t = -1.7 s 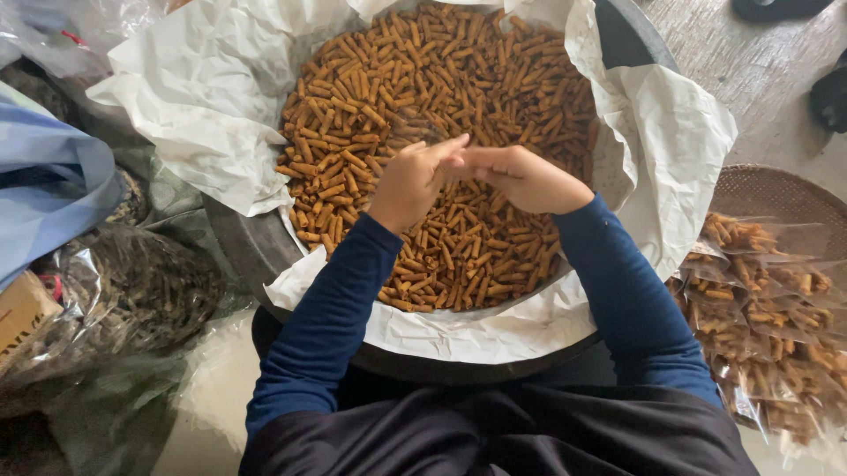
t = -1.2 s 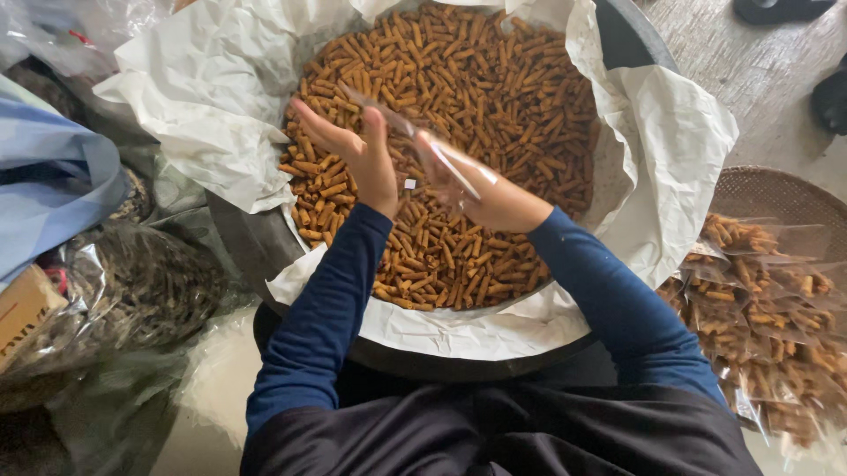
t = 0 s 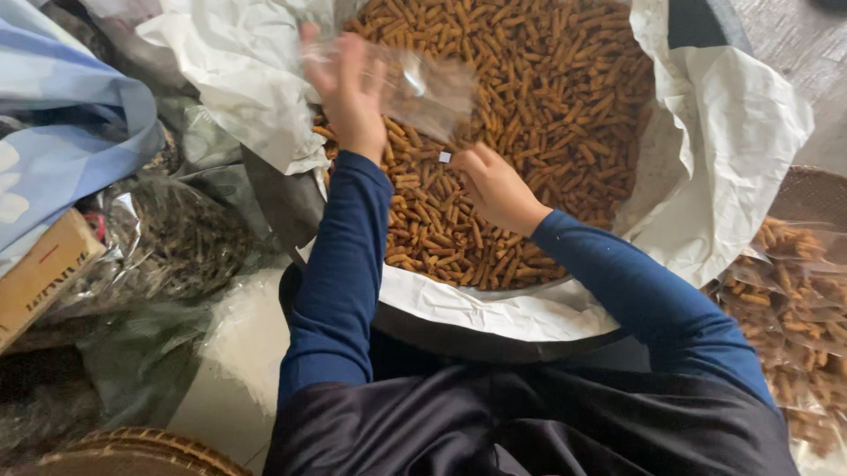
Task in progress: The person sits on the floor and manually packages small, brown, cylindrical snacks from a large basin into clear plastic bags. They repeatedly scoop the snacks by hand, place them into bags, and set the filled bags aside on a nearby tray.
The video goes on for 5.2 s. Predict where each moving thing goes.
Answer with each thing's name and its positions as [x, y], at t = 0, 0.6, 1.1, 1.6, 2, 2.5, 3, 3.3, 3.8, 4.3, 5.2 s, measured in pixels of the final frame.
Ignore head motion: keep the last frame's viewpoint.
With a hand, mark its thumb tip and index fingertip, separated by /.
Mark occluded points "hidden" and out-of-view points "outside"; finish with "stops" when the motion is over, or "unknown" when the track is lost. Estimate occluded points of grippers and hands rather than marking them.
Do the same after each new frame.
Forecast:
clear plastic bag: [394, 85] [433, 92] [441, 99] [439, 90] [461, 113] [470, 117] [462, 90] [432, 72] [442, 77] [445, 82] [483, 115]
handful of brown snack sticks: hidden hidden [496, 246] [495, 243] [584, 69] [527, 89] [459, 95] [413, 108] [418, 102] [421, 106] [454, 132]
handful of brown snack sticks: hidden hidden hidden hidden hidden hidden hidden hidden hidden [492, 254] [571, 89]
left hand: [351, 49]/[308, 31] [374, 63]/[374, 61] [384, 68]/[394, 71] [371, 83]/[380, 89] [400, 102]/[412, 114] [403, 110]/[428, 124] [383, 101]/[443, 93] [359, 98]/[422, 86] [364, 89]/[415, 72] [367, 91]/[412, 80] [413, 109]/[449, 121]
right hand: [459, 189]/[448, 166] [485, 267]/[459, 238] [521, 279]/[471, 247] [497, 241]/[479, 234] [569, 74]/[591, 57] [520, 104]/[544, 79] [590, 61]/[587, 60] [483, 241]/[495, 193] [509, 288]/[481, 240] [514, 283]/[481, 251] [595, 64]/[594, 68]

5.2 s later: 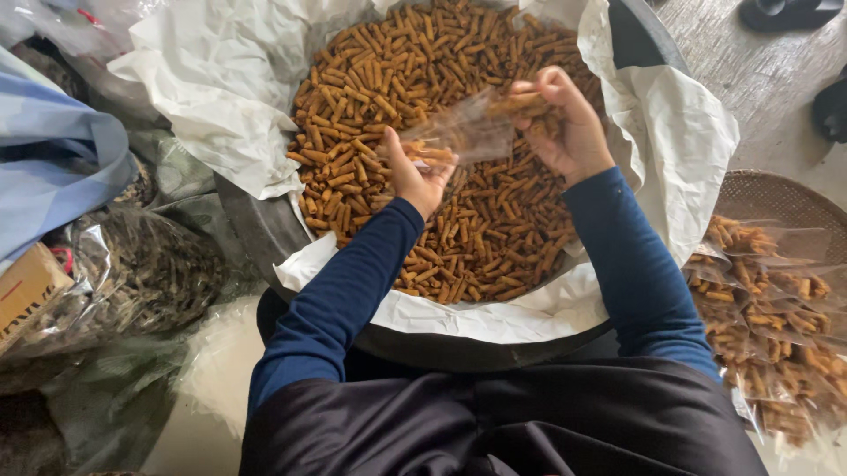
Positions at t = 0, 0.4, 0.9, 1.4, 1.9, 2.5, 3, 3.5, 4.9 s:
clear plastic bag: [453, 136] [448, 144] [457, 147] [460, 144] [450, 126] [441, 132] [387, 102] [401, 108] [597, 147]
handful of brown snack sticks: [529, 108] [512, 126] [514, 125] [498, 136] [466, 131] hidden hidden hidden hidden
left hand: [385, 133]/[421, 143] [378, 144]/[418, 147] [390, 142]/[431, 151] [389, 150]/[440, 147] [372, 142]/[420, 148] [386, 114]/[416, 103] [324, 114]/[346, 96] [340, 125]/[370, 118] [460, 178]/[435, 145]
right hand: [549, 85]/[549, 89] [514, 102]/[518, 103] [500, 110]/[511, 112] [532, 93]/[527, 95] [550, 92]/[528, 84] [469, 168]/[449, 137] [460, 237]/[450, 193] [470, 210]/[459, 198] [597, 199]/[592, 170]

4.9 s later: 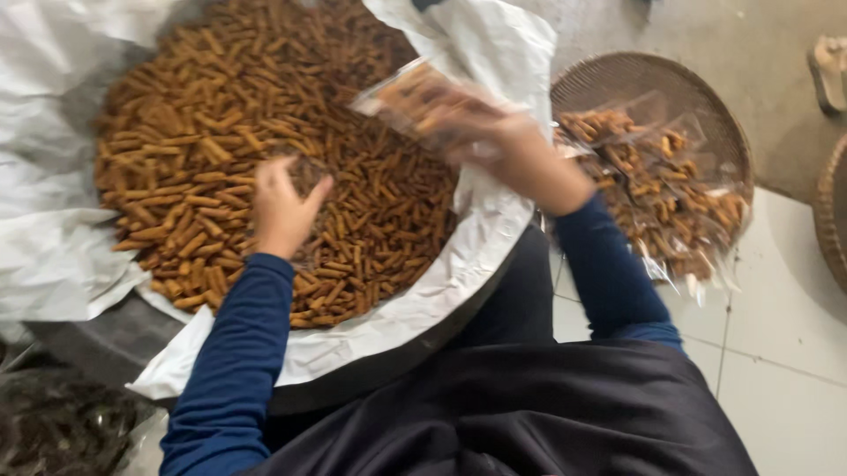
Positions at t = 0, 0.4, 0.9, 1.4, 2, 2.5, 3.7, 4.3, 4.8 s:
clear plastic bag: [423, 106] [763, 96] [698, 179] hidden hidden hidden hidden hidden hidden
clear plastic bag: [310, 188] [310, 188] [284, 176] [299, 142] [309, 181] [322, 181] [293, 164] [264, 170] [238, 179]
left hand: [331, 180]/[292, 157] [276, 224]/[239, 182] [257, 201]/[250, 205] [280, 152]/[292, 150] [293, 150]/[291, 121] [308, 158]/[310, 136] [308, 161]/[310, 134] [285, 146]/[271, 137] [237, 132]/[186, 92]
right hand: [450, 154]/[427, 131] [737, 111]/[742, 100] [690, 156]/[700, 154] [677, 70]/[687, 34] [316, 132]/[301, 107] [318, 152]/[307, 138] [357, 159]/[318, 156] [324, 203]/[274, 173] [306, 214]/[274, 178]

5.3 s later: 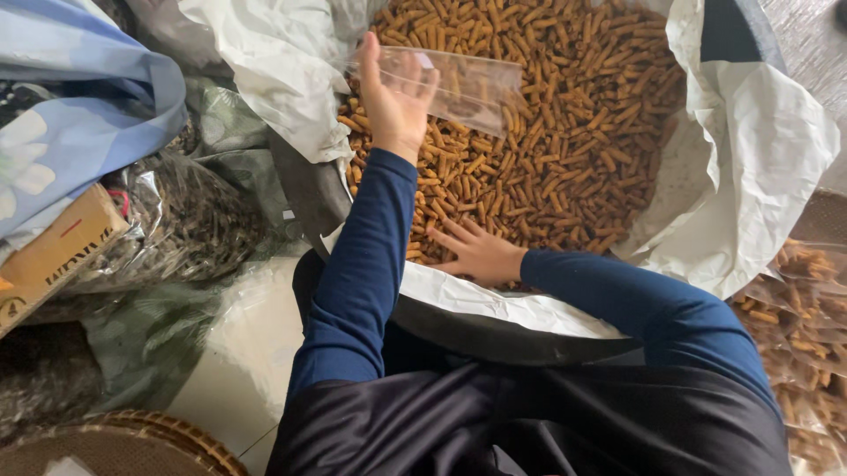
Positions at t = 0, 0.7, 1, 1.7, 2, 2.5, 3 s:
clear plastic bag: [443, 87] [451, 79] [447, 78] [444, 80] [464, 99] [485, 109] [494, 114]
handful of brown snack sticks: hidden hidden [452, 241] [533, 111] [610, 83] [572, 72] [574, 87]
left hand: [370, 48]/[371, 40] [380, 66]/[401, 72] [376, 67]/[403, 71] [371, 79]/[394, 83] [397, 87]/[410, 108] [431, 108]/[453, 129] [432, 108]/[459, 126]
right hand: [465, 276]/[424, 268] [443, 268]/[430, 259] [449, 255]/[424, 249] [521, 121]/[524, 103] [604, 90]/[610, 65] [541, 84]/[560, 70] [611, 49]/[602, 60]

